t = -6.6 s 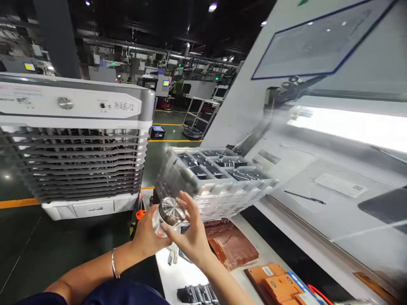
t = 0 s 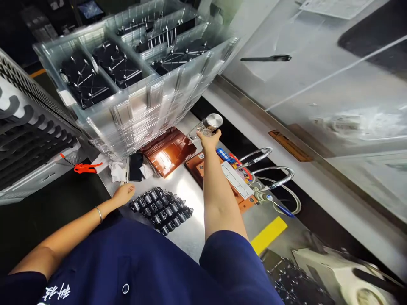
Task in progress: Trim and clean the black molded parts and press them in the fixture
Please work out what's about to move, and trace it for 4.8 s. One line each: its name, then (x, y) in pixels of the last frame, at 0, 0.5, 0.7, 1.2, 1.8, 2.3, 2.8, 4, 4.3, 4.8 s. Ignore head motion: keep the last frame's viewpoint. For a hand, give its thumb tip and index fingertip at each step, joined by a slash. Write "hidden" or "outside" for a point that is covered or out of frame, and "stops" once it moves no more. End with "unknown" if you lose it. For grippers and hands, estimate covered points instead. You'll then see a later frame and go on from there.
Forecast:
white sheet of printed labels: hidden hidden hidden (158, 143) (88, 192) (32, 235) (21, 260) (37, 249) (69, 216) (54, 245)
left hand: (134, 190)/(135, 187) (146, 165)/(149, 156) (140, 169)/(142, 162) (138, 168)/(138, 169) (77, 202)/(80, 198) (23, 229)/(26, 229) (9, 233)/(19, 232) (31, 219)/(32, 213) (45, 214)/(61, 209) (53, 231)/(64, 223)
right hand: (201, 131)/(212, 127) (159, 139)/(156, 140) (158, 141)/(155, 141) (167, 145)/(162, 145) (89, 205)/(97, 196) (36, 226)/(40, 224) (2, 240)/(7, 239) (42, 223)/(41, 219) (75, 218)/(65, 208) (49, 247)/(51, 221)

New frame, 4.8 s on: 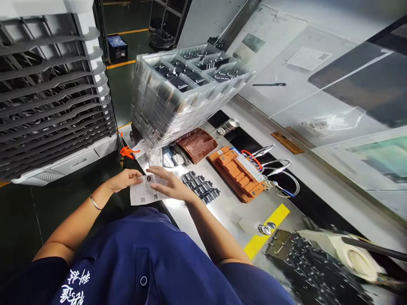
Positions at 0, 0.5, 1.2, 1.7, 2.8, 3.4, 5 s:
white sheet of printed labels: (146, 191) (152, 205) (152, 197) (150, 194) (152, 190) (158, 182) hidden
small white label slip: hidden hidden hidden hidden (133, 198) (137, 188) (165, 180)
left hand: (145, 181)/(143, 181) (142, 187)/(137, 192) (130, 170)/(126, 177) (117, 167)/(119, 173) (144, 186)/(144, 188) (149, 178)/(147, 180) (170, 172)/(170, 171)
right hand: (151, 188)/(144, 173) (143, 186)/(146, 190) (146, 180)/(151, 184) (148, 175)/(156, 181) (153, 183)/(155, 180) (157, 175)/(157, 175) (182, 137)/(182, 140)

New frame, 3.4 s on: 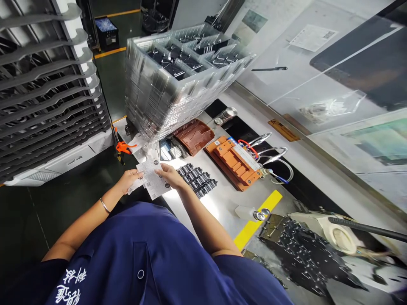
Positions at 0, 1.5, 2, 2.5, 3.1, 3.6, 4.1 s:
small white label slip: (135, 184) (164, 175) (163, 171) (157, 168) (160, 168) (153, 158) (69, 210)
left hand: (147, 174)/(145, 176) (169, 166)/(168, 165) (168, 161)/(166, 162) (162, 160)/(155, 161) (167, 160)/(152, 157) (150, 153)/(147, 156) (60, 208)/(65, 205)
right hand: (155, 170)/(155, 170) (180, 129)/(180, 131) unknown

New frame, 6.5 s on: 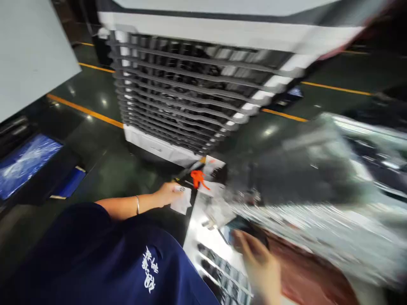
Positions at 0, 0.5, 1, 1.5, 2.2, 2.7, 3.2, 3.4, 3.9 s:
small white label slip: (181, 199) (92, 160) (86, 137) (74, 128) (12, 178) (9, 192) (14, 194) (22, 192) hidden
left hand: (182, 196)/(182, 193) (90, 153)/(91, 156) (85, 133)/(85, 139) (74, 124)/(74, 130) (5, 177)/(15, 177) (25, 193)/(28, 191) unknown
right hand: (239, 231)/(237, 234) (95, 157)/(99, 163) (88, 137)/(92, 140) (76, 127)/(79, 130) (12, 174)/(14, 177) (2, 188)/(7, 186) (8, 191)/(14, 189) (12, 190)/(18, 188) (27, 191)/(28, 190)

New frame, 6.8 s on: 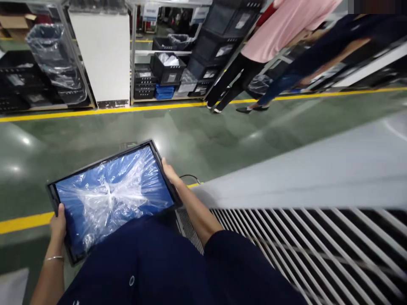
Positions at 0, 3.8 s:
black crate with blue plastic-wrapped contents: (112, 200) outside
left hand: (63, 208)/(63, 215) (399, 105)/(367, 113)
right hand: (160, 159)/(156, 169) outside

